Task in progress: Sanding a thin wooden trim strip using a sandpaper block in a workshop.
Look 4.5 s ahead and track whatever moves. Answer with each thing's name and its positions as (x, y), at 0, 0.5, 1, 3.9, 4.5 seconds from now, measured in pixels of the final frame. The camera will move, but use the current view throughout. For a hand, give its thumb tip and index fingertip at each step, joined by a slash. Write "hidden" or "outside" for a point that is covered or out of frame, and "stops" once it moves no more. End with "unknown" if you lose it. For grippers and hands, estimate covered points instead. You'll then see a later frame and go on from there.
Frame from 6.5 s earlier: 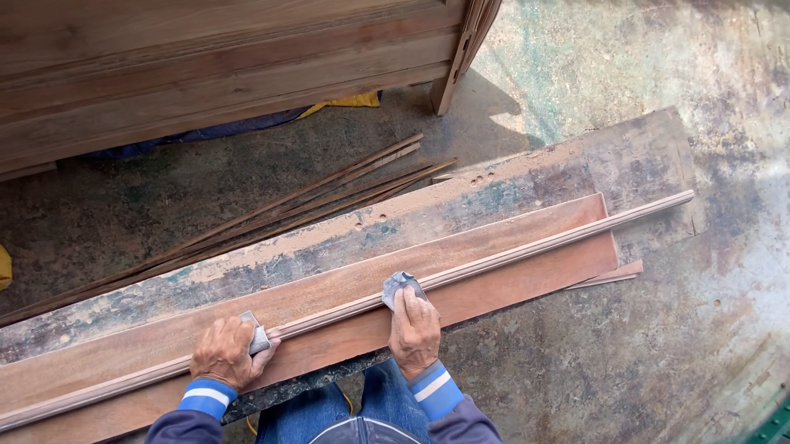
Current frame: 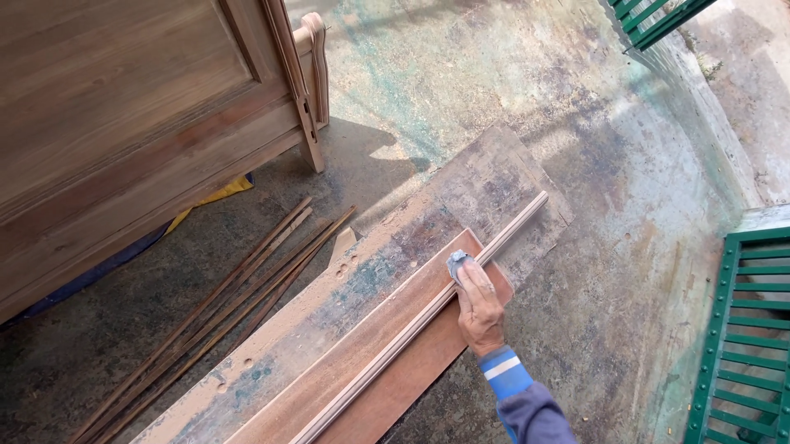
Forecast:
thin wooden trim strip: hidden hidden outside (369, 379) outside
crumpled gray-blue sandpaper: (459, 263) (419, 303) (391, 328) (530, 206) (328, 420)
right hand: (463, 280)/(464, 264) (412, 323)/(417, 305) (384, 350)/(388, 330) (518, 230)/(518, 216) (347, 437)/(316, 434)

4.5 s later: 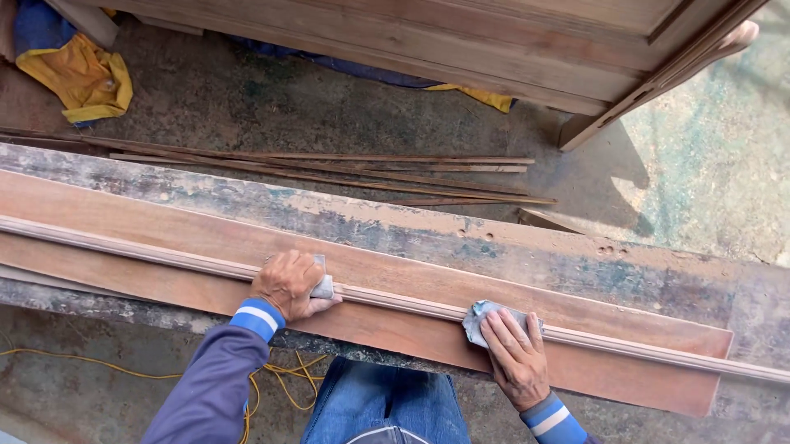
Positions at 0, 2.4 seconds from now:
thin wooden trim strip: (383, 298) (283, 282)
folded gray sandpaper: (320, 279) (366, 301)
left hand: (340, 299)/(314, 279) (371, 309)/(353, 289)
right hand: (489, 345)/(481, 321) (415, 351)/(402, 343)

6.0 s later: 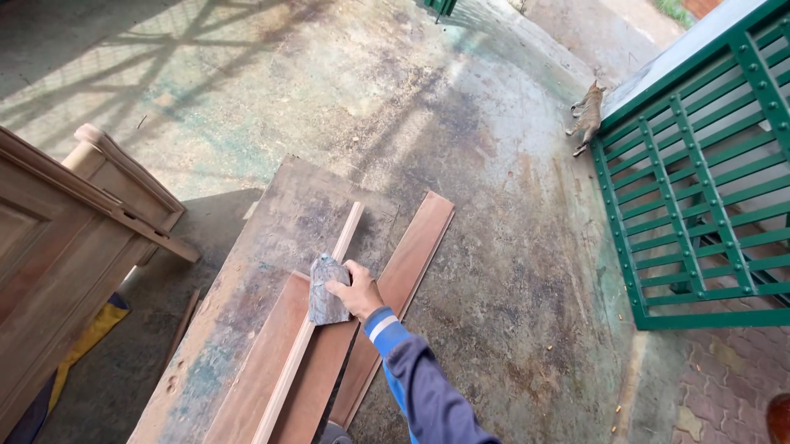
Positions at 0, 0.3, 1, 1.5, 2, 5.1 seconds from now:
thin wooden trim strip: hidden (316, 332) (315, 370) (306, 368) (304, 366) hidden
crumpled gray-blue sandpaper: (328, 291) (365, 270) (355, 288) (353, 290) (342, 293) (358, 252)
right hand: (327, 283)/(338, 278) (366, 266)/(371, 256) (345, 281)/(349, 268) (344, 282)/(348, 269) (333, 288)/(338, 277) (355, 237)/(361, 231)

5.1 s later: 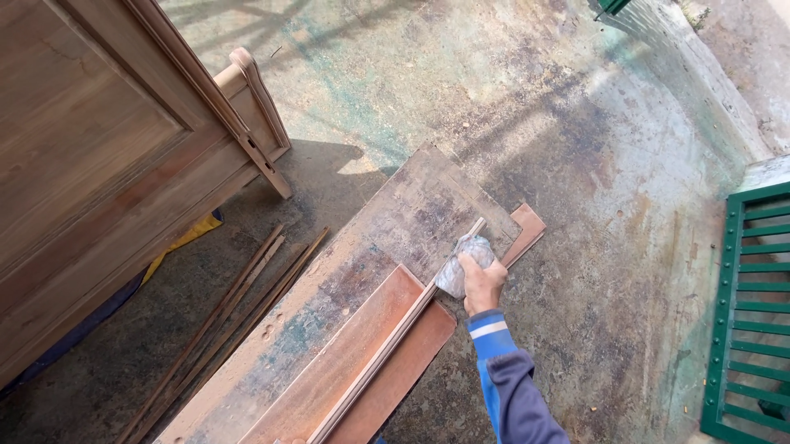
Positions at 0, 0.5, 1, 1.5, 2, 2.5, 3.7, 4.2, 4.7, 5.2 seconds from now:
thin wooden trim strip: hidden hidden (385, 344) (367, 368) (356, 382) (358, 380) (364, 373) (361, 366) (365, 366) (338, 405)
crumpled gray-blue sandpaper: (463, 265) (447, 284) (437, 308) (419, 315) (430, 300) (418, 314) (418, 318) (463, 258) (427, 281) (459, 254)
right hand: (466, 249)/(473, 244) (451, 272)/(456, 276) (441, 293)/(446, 291) (422, 301)/(430, 298) (428, 290)/(436, 291) (421, 305)/(428, 310) (424, 306)/(430, 313) (464, 260)/(471, 252) (416, 303)/(417, 282) (439, 278)/(438, 258)

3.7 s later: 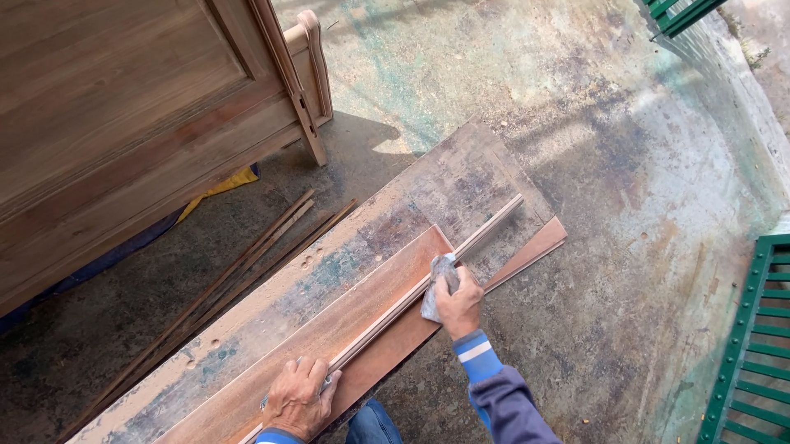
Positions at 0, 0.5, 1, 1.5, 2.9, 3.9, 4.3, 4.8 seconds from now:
thin wooden trim strip: (383, 322) (381, 316) (384, 317) (356, 344) (375, 324) outside outside outside
crumpled gray-blue sandpaper: (439, 284) (492, 234) (454, 250) (489, 229) (446, 254) (389, 307) (261, 416) outside
folded gray sandpaper: (323, 382) (319, 378) (316, 383) (322, 383) (319, 378) outside outside outside
left hand: (337, 376)/(324, 370) (333, 371)/(320, 365) (333, 373)/(319, 368) (335, 372)/(317, 375) (335, 372)/(320, 370) outside outside outside
right hand: (448, 273)/(452, 280) (492, 236)/(500, 230) (440, 269)/(445, 250) (465, 250)/(468, 231) (450, 265)/(449, 247) (383, 330)/(375, 309) (282, 425)/(259, 409) outside

